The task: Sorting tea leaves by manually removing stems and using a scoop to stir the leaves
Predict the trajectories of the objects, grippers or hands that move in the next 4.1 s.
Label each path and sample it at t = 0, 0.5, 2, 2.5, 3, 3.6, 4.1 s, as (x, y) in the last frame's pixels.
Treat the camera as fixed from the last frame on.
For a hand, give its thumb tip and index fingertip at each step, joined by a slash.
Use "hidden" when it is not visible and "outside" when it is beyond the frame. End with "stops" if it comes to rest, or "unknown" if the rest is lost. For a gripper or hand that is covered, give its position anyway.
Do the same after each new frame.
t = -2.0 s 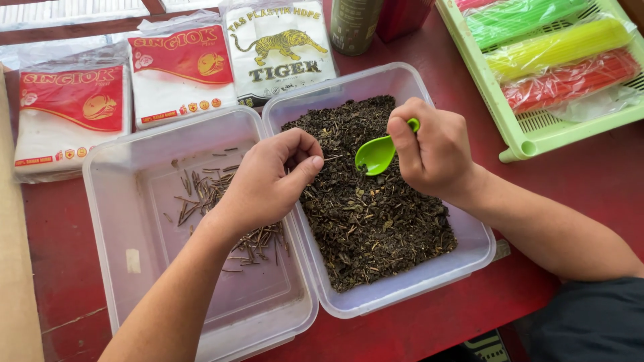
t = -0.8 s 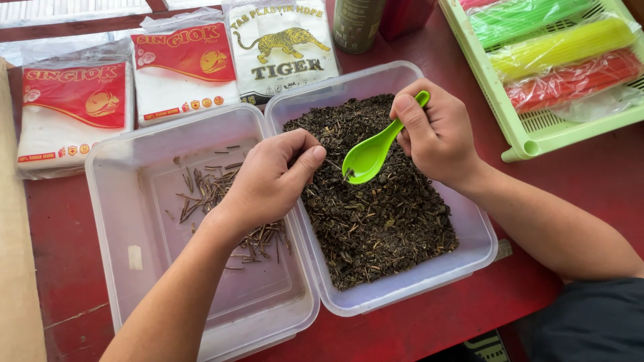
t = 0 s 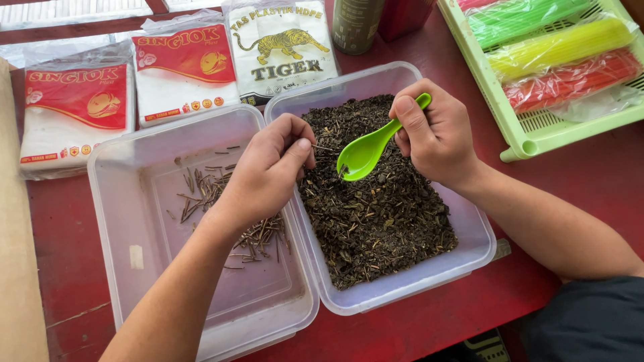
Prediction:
green plastic scoop: (374, 147) (374, 149) (371, 142) (362, 130) (361, 133) (370, 124) (382, 107)
left hand: (304, 143)/(316, 146) (248, 159)/(247, 165) (337, 177)/(330, 184) (322, 172)/(323, 185) (312, 160)/(308, 178) (312, 165)/(309, 180) (315, 165)/(313, 179)
right hand: (404, 97)/(393, 118) (397, 103)/(396, 120) (402, 95)/(390, 116) (391, 139)/(370, 125) (397, 146)/(377, 133) (403, 135)/(385, 120) (413, 114)/(397, 103)

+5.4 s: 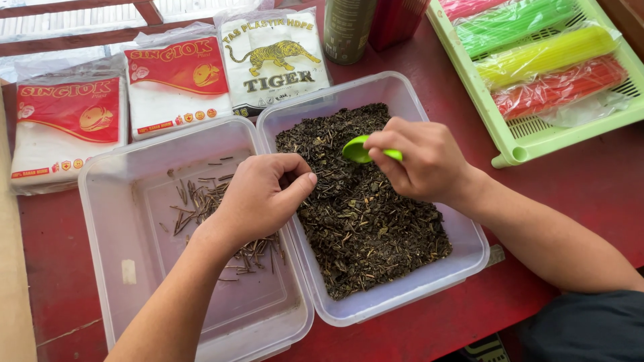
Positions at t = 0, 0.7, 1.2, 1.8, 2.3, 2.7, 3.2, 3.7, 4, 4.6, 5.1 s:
green plastic scoop: (363, 149) (349, 146) (362, 145) (364, 156) (371, 159) (372, 161) (369, 151) (371, 148) (372, 146) (375, 141) (383, 154)
thin brown tea stem: hidden hidden hidden hidden hidden hidden (319, 185) (318, 184) (318, 183) (319, 186) (264, 176)
left hand: (313, 175)/(312, 188) (311, 176)/(312, 188) (313, 176)/(312, 189) (315, 176)/(313, 187) (315, 176)/(314, 187) (310, 172)/(309, 189) (311, 189)/(309, 195) (307, 179)/(306, 198) (307, 187)/(309, 197) (308, 189)/(313, 195) (258, 185)/(242, 195)
right hand: (372, 151)/(364, 145) (371, 151)/(356, 143) (378, 149)/(366, 142) (377, 141)/(369, 143) (383, 126)/(373, 135) (383, 131)/(374, 140) (387, 129)/(375, 136) (388, 127)/(379, 133) (390, 126)/(380, 131) (394, 124)/(385, 126) (396, 125)/(395, 135)

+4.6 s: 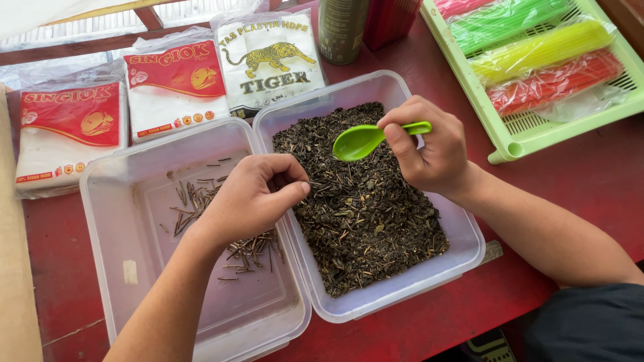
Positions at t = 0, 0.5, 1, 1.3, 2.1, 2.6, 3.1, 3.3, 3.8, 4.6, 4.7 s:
green plastic scoop: (369, 139) (378, 152) (372, 157) (367, 157) (365, 157) (365, 159) (363, 150) (361, 145) (374, 128) (354, 130) (346, 126)
thin brown tea stem: (315, 184) (260, 176) hidden hidden hidden hidden hidden hidden hidden hidden hidden
left hand: (304, 187)/(309, 194) (254, 184)/(240, 194) (270, 177)/(254, 184) (310, 187)/(301, 190) (320, 178)/(312, 176) (334, 174)/(315, 179) (315, 156)/(307, 179) (314, 165)/(305, 178) (260, 161)/(225, 194) (285, 185)/(278, 166) (284, 185)/(276, 166)
right hand: (387, 122)/(378, 124) (389, 123)/(389, 133) (381, 123)/(382, 134) (377, 123)/(377, 131) (376, 123)/(369, 134) (377, 127)/(371, 139) (378, 128)/(371, 134) (378, 132)/(370, 132) (402, 135)/(393, 125) (378, 140)/(367, 128) (371, 143)/(358, 128)

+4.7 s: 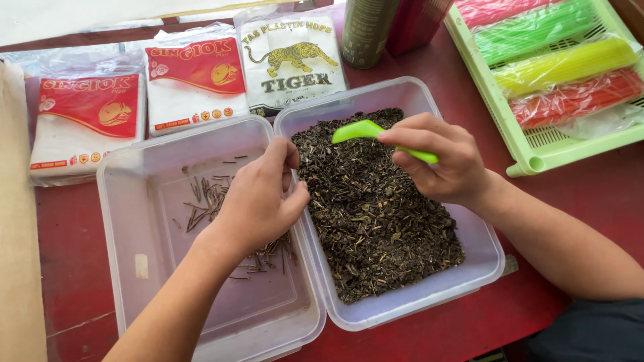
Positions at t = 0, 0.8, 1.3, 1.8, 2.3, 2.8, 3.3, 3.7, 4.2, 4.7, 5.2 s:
green plastic scoop: (371, 133) (350, 147) (354, 147) (346, 160) (348, 155) (354, 153) (366, 175) (379, 154) (379, 174) (386, 129) (387, 136)
left hand: (301, 189)/(295, 169) (300, 188)/(294, 182) (299, 188)/(291, 184) (299, 189)/(292, 185) (309, 191)/(307, 183) (305, 177)/(307, 178) (300, 168)/(298, 181) (297, 166)/(288, 190) (311, 175)/(300, 191) stops
right hand: (397, 152)/(384, 135) (381, 169)/(362, 156) (387, 165)/(364, 150) (377, 177)/(356, 165) (379, 170)/(356, 155) (387, 168)/(366, 153) (394, 169)/(374, 167) (406, 155)/(390, 149) (406, 177)/(386, 170) (406, 140)/(394, 130) (414, 153)/(399, 139)

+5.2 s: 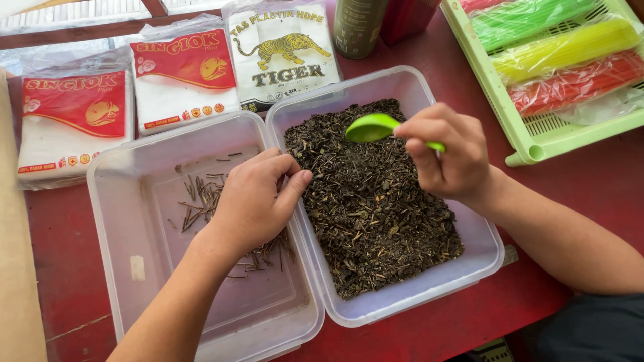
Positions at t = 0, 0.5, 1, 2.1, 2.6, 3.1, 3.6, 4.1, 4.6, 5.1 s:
green plastic scoop: (382, 128) (359, 126) (361, 139) (377, 143) (375, 144) (375, 157) (370, 168) (373, 174) (373, 182) (378, 187)
right hand: (410, 144)/(395, 131) (391, 135)/(375, 124) (392, 130)/(377, 130) (411, 114)/(396, 126) (401, 148)/(390, 143) (411, 159)/(398, 153) (399, 157)/(385, 159) (393, 139)/(383, 154) (388, 143)/(379, 158) (393, 151)/(385, 165)

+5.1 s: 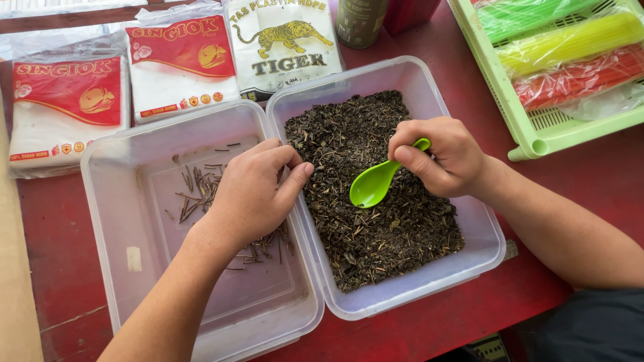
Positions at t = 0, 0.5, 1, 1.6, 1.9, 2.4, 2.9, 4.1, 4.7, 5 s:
green plastic scoop: (380, 179) (376, 181) (384, 161) (378, 129) (376, 122) (381, 124) (382, 134) (372, 150) (382, 142) (390, 142)
left hand: (308, 166)/(297, 177) (309, 165)/(296, 177) (300, 166)/(300, 171) (300, 158)/(299, 177) (297, 164)/(304, 168) (298, 157)/(298, 175) (294, 166)/(303, 168) (286, 159)/(295, 165) (274, 163)/(281, 175) (274, 165)/(277, 178)
right hand: (397, 143)/(388, 158) (387, 142)/(381, 152) (409, 132)/(399, 143) (410, 127)/(395, 126) (415, 129)/(395, 119) (400, 136)/(394, 122) (398, 136)/(396, 129) (381, 149)/(375, 142) (397, 135)/(386, 139) (406, 135)/(397, 138)

